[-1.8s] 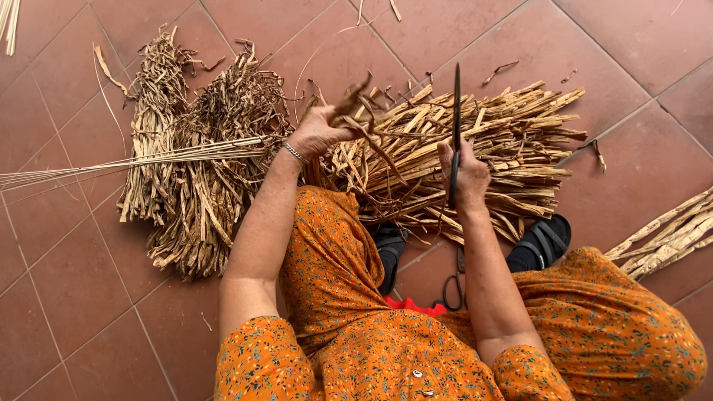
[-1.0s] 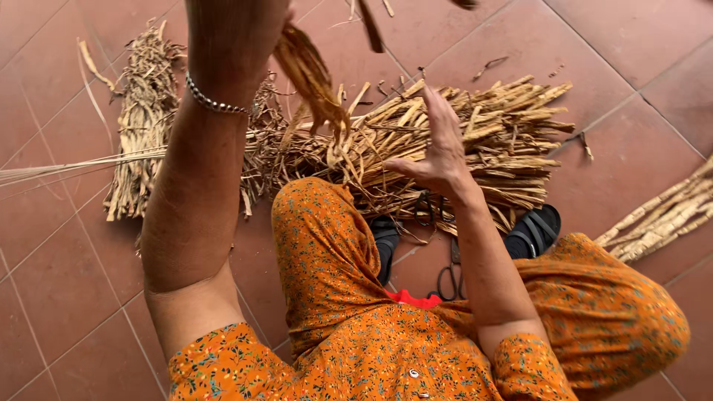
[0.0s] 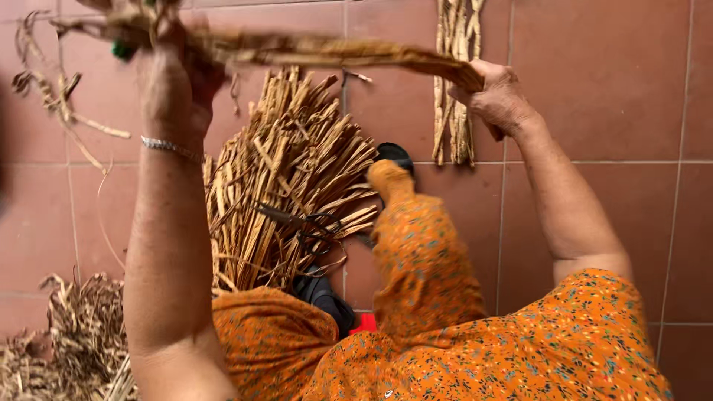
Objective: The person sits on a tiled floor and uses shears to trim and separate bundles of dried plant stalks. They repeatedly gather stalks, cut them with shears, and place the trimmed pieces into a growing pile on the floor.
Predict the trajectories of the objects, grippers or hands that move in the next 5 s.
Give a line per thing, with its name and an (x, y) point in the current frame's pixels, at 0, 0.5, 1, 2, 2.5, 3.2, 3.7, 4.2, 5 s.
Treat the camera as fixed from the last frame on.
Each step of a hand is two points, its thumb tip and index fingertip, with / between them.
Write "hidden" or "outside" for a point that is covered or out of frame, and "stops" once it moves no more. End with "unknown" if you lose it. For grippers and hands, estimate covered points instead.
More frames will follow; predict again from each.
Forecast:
bunch of long brown dried stalks: (312, 50) (470, 57) (464, 59) (582, 145) (555, 207) stops
small bunch of pale dried stalks: (457, 89) (457, 89) (466, 56) (582, 143) (555, 207) stops
handful of tan dried stalks: hidden hidden hidden hidden hidden hidden (214, 234) (223, 210) (280, 193)
left hand: (184, 27)/(189, 30) (295, 177)/(296, 167) (296, 212)/(297, 203) (271, 219)/(272, 209) (268, 233)/(268, 225) (271, 220)/(245, 210) (240, 213)/(206, 236) (234, 219)/(231, 217) (314, 220)/(281, 199)
right hand: (448, 86)/(456, 83) (436, 116)/(477, 93) (452, 130)/(475, 112) (529, 128)/(525, 128) (493, 127)/(495, 149) (332, 159)/(334, 146) (332, 202)/(333, 198) (314, 204)/(315, 200) (273, 189)/(269, 178)

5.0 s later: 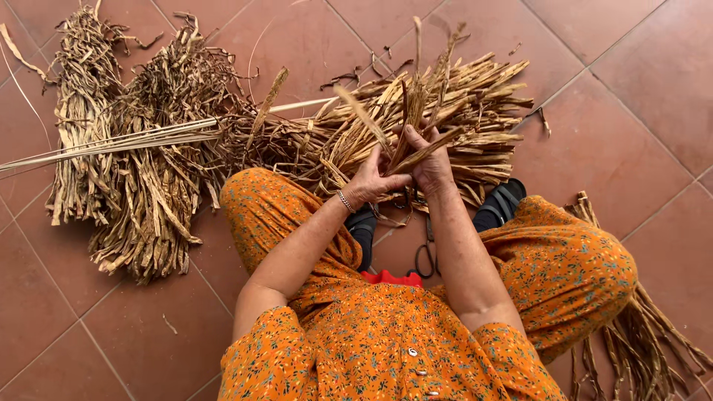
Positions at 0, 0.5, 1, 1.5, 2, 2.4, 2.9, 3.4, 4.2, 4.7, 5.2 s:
handful of tan dried stalks: (407, 136) (423, 115) (422, 123) (418, 111) (393, 122) (378, 121) (348, 121) (340, 117) (344, 132) (369, 124) (364, 134)
left hand: (407, 178)/(394, 141) (424, 156)/(413, 120) (393, 122)/(400, 126) (413, 135)/(410, 128) (367, 105)/(379, 117) (368, 100)/(378, 106) (297, 91)/(315, 88) (246, 96)/(263, 89) (333, 107)/(323, 92) (388, 127)/(399, 126) (378, 126)/(384, 141)
right hand: (410, 128)/(413, 119) (421, 128)/(427, 114) (437, 120)/(443, 112) (411, 133)/(416, 123) (424, 127)/(421, 121) (412, 131)/(399, 134) (454, 120)/(449, 118) (497, 117)/(495, 120) (466, 125)/(469, 121) (397, 149)/(397, 140) (521, 112)/(494, 101)

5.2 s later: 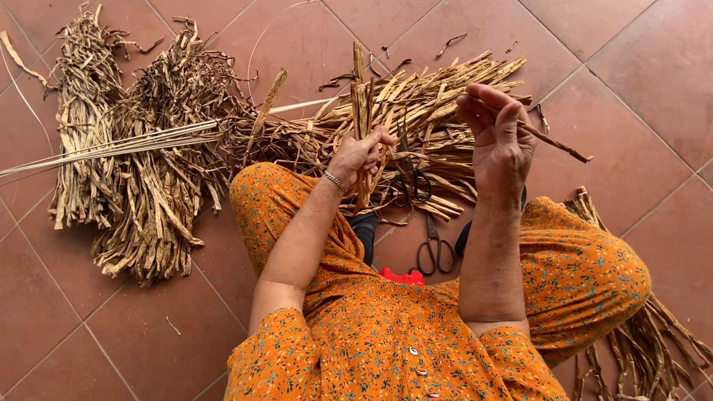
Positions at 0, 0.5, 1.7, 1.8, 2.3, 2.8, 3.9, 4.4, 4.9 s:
handful of tan dried stalks: (363, 134) (347, 116) (316, 88) (442, 81) (510, 125) (594, 169) (550, 136) (541, 129) (544, 141)
left hand: (377, 125)/(384, 140) (363, 120)/(371, 112) (355, 51)/(364, 44) (489, 85)/(482, 29) (364, 174)/(367, 170) (316, 163)/(318, 155) (411, 160)/(418, 155) (380, 146)/(379, 139) (332, 148)/(332, 140)
right hand: (519, 107)/(492, 97) (520, 99)/(534, 79) (385, 157)/(400, 96) (377, 149)/(389, 104) (587, 103)/(561, 93) outside (605, 123)/(582, 115) (576, 110)/(552, 110) (605, 117)/(583, 117)

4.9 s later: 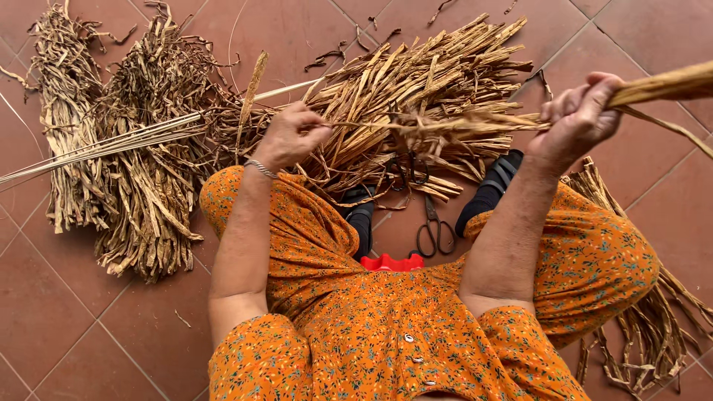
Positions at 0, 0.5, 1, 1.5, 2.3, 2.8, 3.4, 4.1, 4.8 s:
handful of tan dried stalks: (546, 111) (592, 129) (482, 91) (426, 88) (357, 108) (355, 109) (367, 113) (376, 82) (516, 92)
left hand: (323, 133)/(322, 124) (183, 120)/(180, 129) (327, 94)/(327, 94) (396, 130)/(403, 109) (367, 94)/(372, 74) (376, 103)/(381, 96) (378, 108)/(388, 92) (402, 88)/(413, 86) (392, 183)/(393, 170)
right hand: (612, 81)/(588, 82) outside/(695, 111) (473, 79)/(456, 87) (410, 109)/(396, 101) (380, 152)/(372, 142) (381, 131)/(379, 105) (389, 120)/(384, 111) (391, 133)/(407, 74) (535, 70)/(531, 64)

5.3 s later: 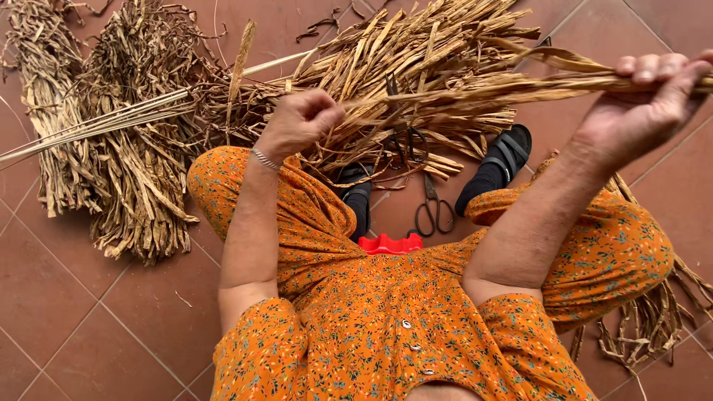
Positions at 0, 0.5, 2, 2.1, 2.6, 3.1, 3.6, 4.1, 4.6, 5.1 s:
handful of tan dried stalks: (540, 87) (617, 140) (427, 79) (433, 74) (420, 89) (407, 96) (428, 86) (419, 90) (411, 90) (406, 95)
left hand: (339, 119)/(337, 126) (331, 111)/(334, 107) (406, 147)/(399, 127) (406, 132)/(404, 115) (345, 60)/(356, 51) (328, 57)/(342, 46) (342, 67)/(345, 60) (370, 74)/(380, 77) (372, 75)/(382, 74) (365, 66)/(384, 70)
right hand: (705, 71)/(689, 71) (696, 110)/(685, 124) (413, 89)/(414, 85) (416, 92)/(416, 87) (413, 117)/(411, 110) (405, 129)/(404, 122) (411, 115)/(409, 106) (411, 105)/(406, 112) (410, 100)/(402, 106) (412, 114)/(401, 127)

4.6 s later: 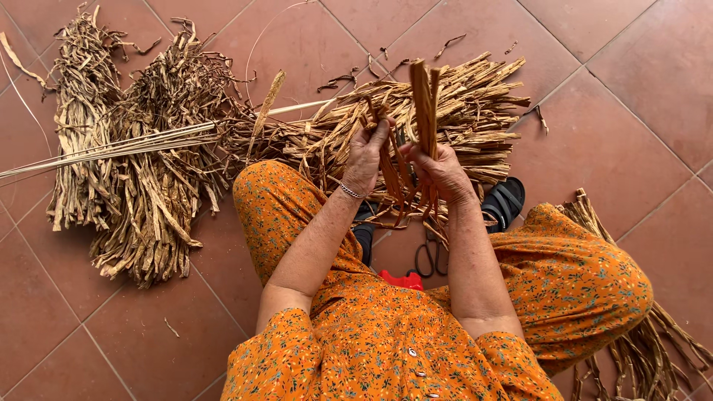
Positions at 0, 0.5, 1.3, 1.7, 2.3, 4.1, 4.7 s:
handful of tan dried stalks: (418, 139) (413, 144) (400, 148) (391, 151) (414, 136) hidden (430, 83)
left hand: (383, 124)/(392, 124) (378, 116)/(394, 121) (363, 118)/(396, 116) (386, 117)/(388, 115) (427, 109)/(411, 74) (329, 156)/(336, 130) (447, 109)/(448, 96)
right hand: (417, 148)/(408, 153) (418, 160)/(407, 171) (399, 165)/(402, 183) (388, 183)/(397, 180) (397, 152)/(396, 142) unknown

